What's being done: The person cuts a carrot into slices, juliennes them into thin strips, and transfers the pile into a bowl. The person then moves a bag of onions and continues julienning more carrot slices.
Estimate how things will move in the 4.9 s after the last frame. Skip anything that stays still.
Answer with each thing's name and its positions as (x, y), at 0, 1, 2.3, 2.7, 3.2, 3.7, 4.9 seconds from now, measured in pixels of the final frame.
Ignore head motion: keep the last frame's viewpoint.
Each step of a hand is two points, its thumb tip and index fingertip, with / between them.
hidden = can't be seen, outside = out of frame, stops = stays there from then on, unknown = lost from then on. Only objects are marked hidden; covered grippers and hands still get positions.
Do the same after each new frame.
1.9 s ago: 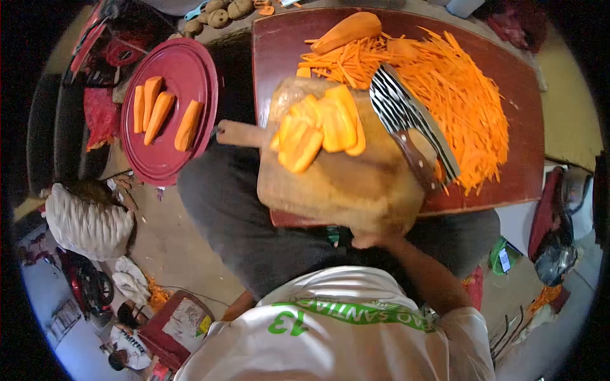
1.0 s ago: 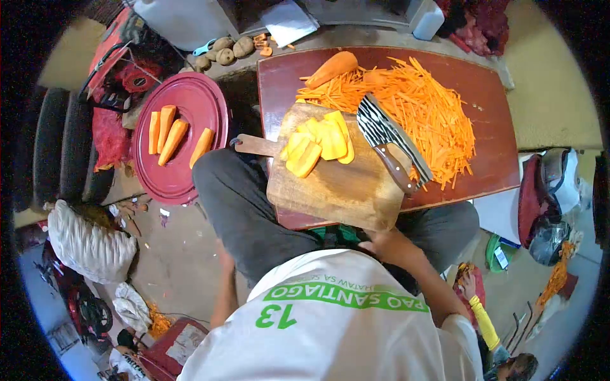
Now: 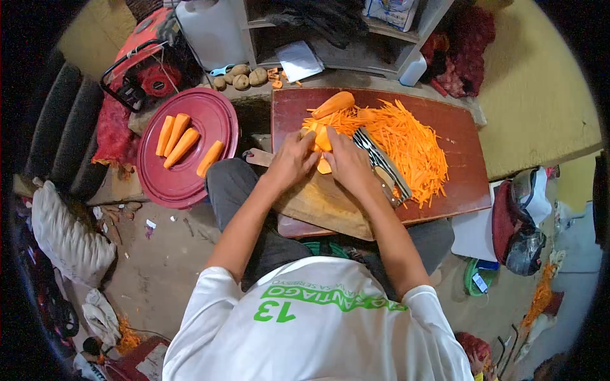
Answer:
knife with striped blade and wooden handle: (378, 165) (371, 164) (366, 187) stops
pile of flat carrot slices: (319, 138) (324, 125) (320, 122) (320, 122) (322, 121) (325, 121) (319, 119)
left hand: (318, 154)/(314, 132) (324, 152)/(323, 138) (291, 112)/(283, 97) (277, 95)/(277, 87) (306, 112)/(299, 98) (325, 144)/(317, 114) (337, 176)/(334, 154)
right hand: (328, 156)/(331, 129) (374, 191)/(378, 173) (365, 212)/(371, 199) stops

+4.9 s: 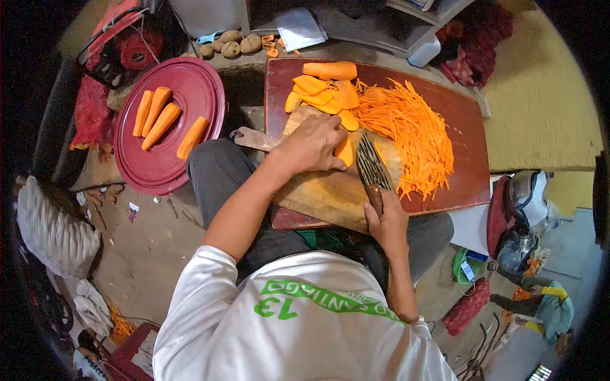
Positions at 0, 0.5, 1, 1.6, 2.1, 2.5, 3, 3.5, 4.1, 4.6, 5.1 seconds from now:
knife with striped blade and wooden handle: (372, 176) (372, 176) (371, 176) (370, 175) (370, 175) (374, 186) (371, 184) (373, 182) (402, 179) (366, 197) (374, 192)
oval carrot slice: (343, 151) (344, 169) (344, 171) (341, 170) (341, 170) (341, 170) (341, 170) (341, 170) (342, 169) (345, 181) (341, 168)
left hand: (341, 164)/(339, 138) (346, 185)/(344, 160) (346, 185)/(351, 151) (334, 156)/(337, 132) (324, 139)/(331, 125) (370, 150)/(386, 133) (385, 142)/(389, 133) (361, 143)/(368, 125) (345, 183)/(350, 158) (335, 183)/(344, 170) (342, 190)/(349, 177)
right hand: (368, 205)/(377, 191) (371, 206)/(379, 191) (369, 206)/(377, 190) (369, 205)/(378, 189) (368, 207)/(378, 192) (365, 209)/(375, 195) (366, 208)/(376, 196) (370, 211)/(379, 201) (402, 195)/(402, 181) (371, 225)/(376, 202) (379, 220)/(385, 199)

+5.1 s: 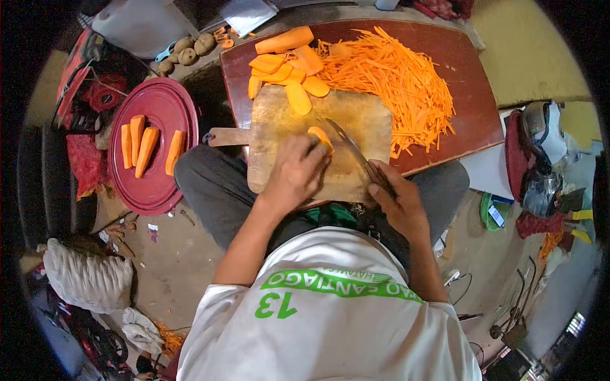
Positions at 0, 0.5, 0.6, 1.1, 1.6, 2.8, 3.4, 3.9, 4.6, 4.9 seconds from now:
knife with striped blade and wooden handle: (359, 158) (348, 164) (350, 167) (347, 164) (344, 163) (329, 133) (342, 168) (341, 163) (323, 143) (326, 150)
oval carrot slice: (320, 139) (327, 147) (327, 147) (329, 151) (329, 150) (323, 144) (327, 149) stops
left hand: (324, 164)/(326, 149) (318, 167)/(327, 149) (318, 167)/(327, 147) (318, 161)/(326, 145) (312, 163)/(321, 143) (314, 159)/(321, 140) (313, 164)/(317, 147) (313, 162)/(317, 143) (312, 162)/(315, 146) (311, 162)/(312, 149)
right hand: (372, 188)/(374, 163) (363, 198)/(365, 175) (364, 202)/(365, 180) (361, 191)/(360, 172) (359, 191)/(359, 167) (349, 159)/(344, 132) (356, 195)/(355, 174) (355, 186)/(352, 166) (336, 168)/(333, 148) (340, 176)/(338, 158)

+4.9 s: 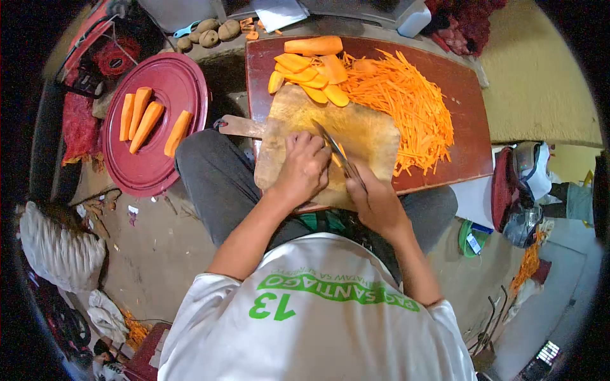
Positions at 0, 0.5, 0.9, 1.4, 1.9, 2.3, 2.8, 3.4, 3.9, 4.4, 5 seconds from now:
knife with striped blade and wooden handle: (341, 157) (335, 151) (337, 153) (347, 175) (432, 129) (441, 144) (429, 161) (391, 161) (387, 161) (357, 158) (366, 178)
small stack of carrot slices: (335, 95) (335, 95) (335, 95) (335, 95) (335, 95) (335, 95) (337, 94) (331, 123) (327, 148) (328, 148) (323, 144)
left hand: (322, 167)/(326, 155) (323, 165)/(326, 155) (324, 163)/(327, 152) (310, 149)/(309, 145) (329, 149)/(330, 142) (438, 128)/(446, 105) (353, 82)/(352, 65) (338, 102)/(337, 96) (331, 149)/(330, 135) (327, 171)/(339, 157) (326, 175)/(341, 157)
right hand: (351, 184)/(350, 167) (347, 176)/(343, 160) (349, 179)/(347, 163) (361, 194)/(356, 177) (435, 148)/(436, 131) (436, 172)/(443, 151) (432, 184)/(434, 165) (395, 184)/(392, 169) (394, 184)/(391, 170) (364, 182)/(361, 162) (374, 209)/(375, 185)

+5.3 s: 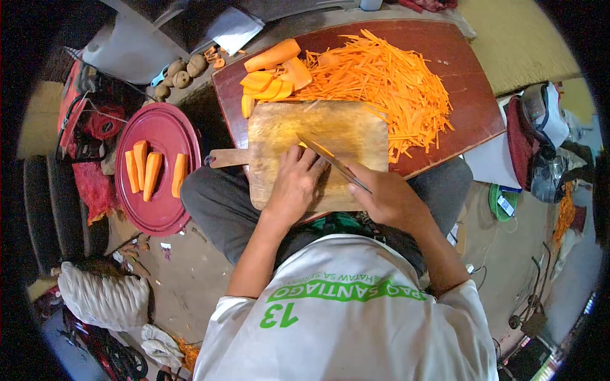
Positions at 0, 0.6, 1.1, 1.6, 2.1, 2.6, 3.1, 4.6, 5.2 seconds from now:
knife with striped blade and wooden handle: (335, 164) (318, 151) (315, 151) (322, 164) (337, 169) (319, 160) (314, 157) (323, 171) (317, 167)
small stack of carrot slices: (310, 150) (311, 149) (314, 154) stops
left hand: (314, 181)/(325, 156) (316, 178)/(324, 158) (317, 175)/(322, 159) (315, 175)/(317, 160) (313, 175)/(316, 160) (312, 175)/(316, 160) (310, 177)/(311, 163) (306, 180)/(306, 168) (307, 181)/(306, 168)
right hand: (351, 190)/(344, 166) (339, 173)/(331, 152) (336, 175)/(327, 152) (342, 190)/(338, 171) (355, 194)/(349, 174) (339, 186)/(337, 166) (334, 178)/(329, 156) (341, 190)/(333, 173) (331, 187)/(326, 169)

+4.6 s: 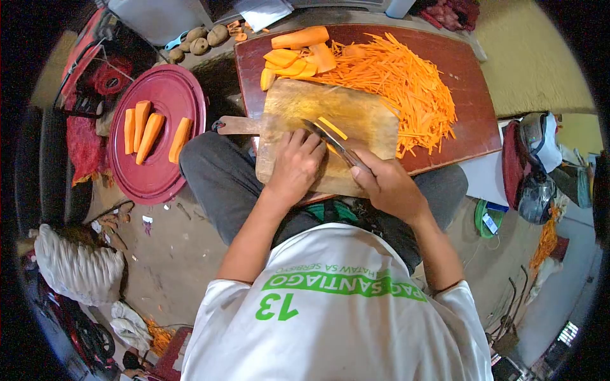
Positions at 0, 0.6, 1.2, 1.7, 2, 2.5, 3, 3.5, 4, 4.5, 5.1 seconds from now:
knife with striped blade and wooden handle: (340, 150) (334, 145) (352, 134) (349, 142) (350, 146) (348, 130) (340, 130) (347, 147) (345, 170) (359, 139) (343, 134)
small stack of carrot slices: (327, 144) (326, 143) (334, 144) (337, 144) (336, 144) (335, 142) (338, 145) (341, 129) (343, 134) hidden hidden
left hand: (319, 157)/(320, 146) (318, 159)/(320, 147) (323, 154)/(330, 134) (322, 153)/(329, 136) (323, 153)/(328, 137) (325, 155)/(331, 139) (329, 152)/(332, 141) (312, 123)/(307, 107) (336, 120)/(336, 97) (288, 107)/(283, 98) (290, 106)/(285, 92)
right hand: (356, 170)/(349, 153) (346, 166)/(342, 149) (366, 155)/(361, 138) (365, 164)/(358, 147) (364, 167)/(360, 153) (362, 150)/(354, 132) (352, 147)/(344, 130) (358, 169)/(358, 152) (358, 196)/(364, 181) (372, 156)/(366, 139) (356, 144)/(345, 135)

